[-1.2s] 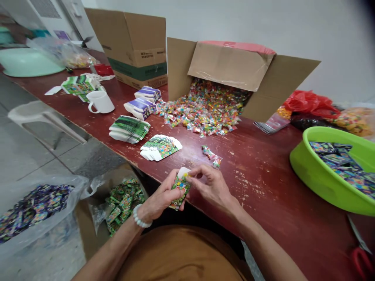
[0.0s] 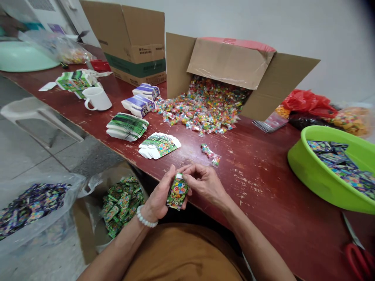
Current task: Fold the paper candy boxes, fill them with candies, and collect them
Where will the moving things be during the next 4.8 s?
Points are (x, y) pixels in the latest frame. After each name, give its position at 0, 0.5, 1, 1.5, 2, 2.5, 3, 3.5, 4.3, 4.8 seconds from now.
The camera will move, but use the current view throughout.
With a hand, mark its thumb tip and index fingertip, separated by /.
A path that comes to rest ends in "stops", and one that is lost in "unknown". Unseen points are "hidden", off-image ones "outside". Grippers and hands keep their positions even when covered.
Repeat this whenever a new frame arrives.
green paper candy box: (177, 192) (173, 187) (123, 193) hidden hidden hidden hidden hidden hidden hidden
green paper candy box: (165, 144) (165, 144) (165, 144) (162, 147) (158, 187) (169, 195) (168, 188) (171, 188) (171, 179) (172, 174)
left hand: (176, 167)/(191, 167) (171, 165)/(181, 161) (121, 178)/(125, 174) (131, 175)/(125, 166) (160, 186)/(180, 187) (170, 200)/(187, 198) (179, 199)/(178, 195) (178, 202)/(181, 195) (180, 191)/(183, 186) (174, 182)/(173, 176)
right hand: (183, 176)/(184, 181) (173, 201)/(170, 169) (155, 174)/(161, 151) (170, 146)/(177, 144) (167, 163)/(167, 166) (176, 166)/(173, 164) (173, 185)/(172, 178) (181, 195)/(173, 181) (179, 183)/(163, 161) (171, 189)/(165, 159)

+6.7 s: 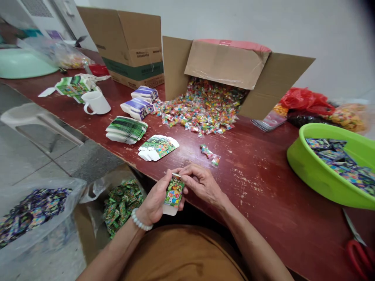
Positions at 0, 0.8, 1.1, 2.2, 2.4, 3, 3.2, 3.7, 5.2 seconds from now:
green paper candy box: (174, 192) (174, 191) (173, 204) (166, 193) (167, 191) (168, 195) (172, 195) (173, 196) hidden
left hand: (173, 170)/(186, 172) (175, 168)/(182, 167) (178, 189)/(179, 183) (171, 193)/(172, 184) (173, 194)/(174, 184) (168, 172)/(178, 179) (175, 177)/(180, 178) (169, 170)/(183, 169) (117, 187)/(115, 181)
right hand: (182, 179)/(180, 181) (177, 181)/(174, 177) (201, 155)/(200, 143) (174, 178)/(175, 182) (174, 180)/(169, 180) (180, 178)/(180, 169) (179, 181)/(176, 178) (177, 182)/(176, 184) (167, 150)/(176, 142)

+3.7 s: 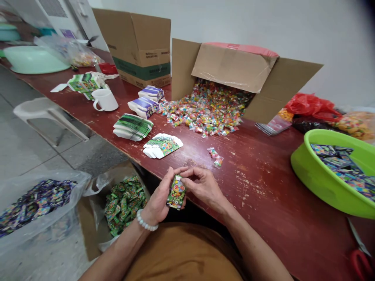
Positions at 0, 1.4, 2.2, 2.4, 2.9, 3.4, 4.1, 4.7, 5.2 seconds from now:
green paper candy box: (168, 144) (167, 146) (166, 173) (169, 186) (176, 192) (173, 181) (175, 179) (187, 174) (188, 186)
left hand: (173, 167)/(187, 167) (122, 181)/(120, 175) (159, 169)/(171, 171) (172, 190)/(190, 188) (180, 204)/(192, 196) (181, 194)/(183, 187) (187, 193)/(185, 192) (184, 177)/(174, 161) (186, 170)/(184, 170)
right hand: (180, 179)/(179, 181) (171, 148)/(179, 141) (177, 156)/(178, 157) (176, 163)/(176, 165) (183, 166)/(180, 166) (181, 181)/(177, 176) (183, 195)/(179, 174) (191, 165)/(191, 159) (190, 166)/(195, 171)

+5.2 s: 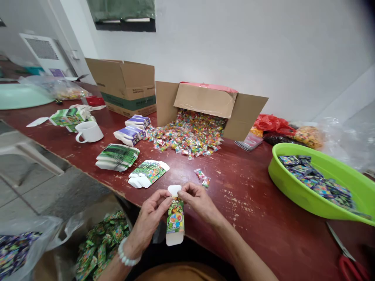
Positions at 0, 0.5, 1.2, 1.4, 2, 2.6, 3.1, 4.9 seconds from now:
green paper candy box: (175, 216) (170, 212) (170, 214) (169, 218) (156, 255) (167, 224) (166, 225) hidden
orange wrapped candy: (206, 182) (206, 182) (206, 182) (206, 182) (209, 184) (173, 197) hidden hidden
left hand: (173, 198)/(172, 198) (171, 195)/(173, 192) (168, 194)/(182, 213) (169, 194)/(180, 192) (159, 257)/(164, 238) (171, 228)/(176, 208) (166, 201)/(175, 208) (98, 216)/(97, 211)
right hand: (177, 193)/(183, 198) (176, 195)/(177, 198) (174, 195)/(176, 199) (175, 206)/(173, 209) (207, 183)/(211, 179) (174, 198)/(180, 194) (174, 204)/(175, 196) (163, 171)/(166, 165)

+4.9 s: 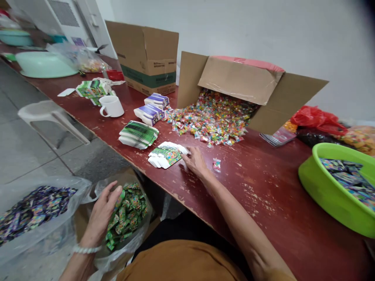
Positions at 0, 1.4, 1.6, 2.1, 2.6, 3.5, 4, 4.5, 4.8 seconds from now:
green paper candy box: (172, 156) (184, 204) (184, 203) (193, 195) (190, 203) (188, 204) (191, 202) (183, 197) (186, 192)
red wrapped candy: (217, 165) (217, 165) (217, 165) (217, 165) (217, 165) (217, 165) (216, 167) (211, 171) (200, 184)
left hand: (123, 186)/(120, 181) (194, 204)/(195, 205) (199, 200)/(197, 200) (190, 194)/(181, 175) (189, 188)/(186, 184) (183, 178)/(198, 187) (195, 195)/(192, 187) (186, 189)/(178, 177) (184, 188)/(171, 185)
right hand: (183, 155)/(185, 149) (189, 185)/(184, 173) (190, 191)/(184, 190) (196, 181)/(197, 171) (193, 184)/(195, 177) (193, 183)/(190, 185) (209, 169)/(207, 163) (208, 172)/(211, 167) (204, 181)/(208, 176)

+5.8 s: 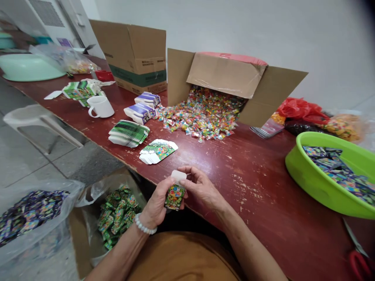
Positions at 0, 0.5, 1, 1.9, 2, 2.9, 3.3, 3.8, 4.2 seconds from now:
green paper candy box: (163, 150) (163, 150) (163, 150) (163, 150) (163, 150) (179, 171) (180, 204) (181, 195) (182, 191)
left hand: (176, 177)/(183, 183) (172, 173)/(187, 172) (177, 174)/(186, 174) (125, 173)/(124, 165) (140, 166)/(138, 158) (180, 178)/(175, 161) (183, 206)/(197, 204) (184, 208)/(196, 203) (192, 206)/(194, 214)

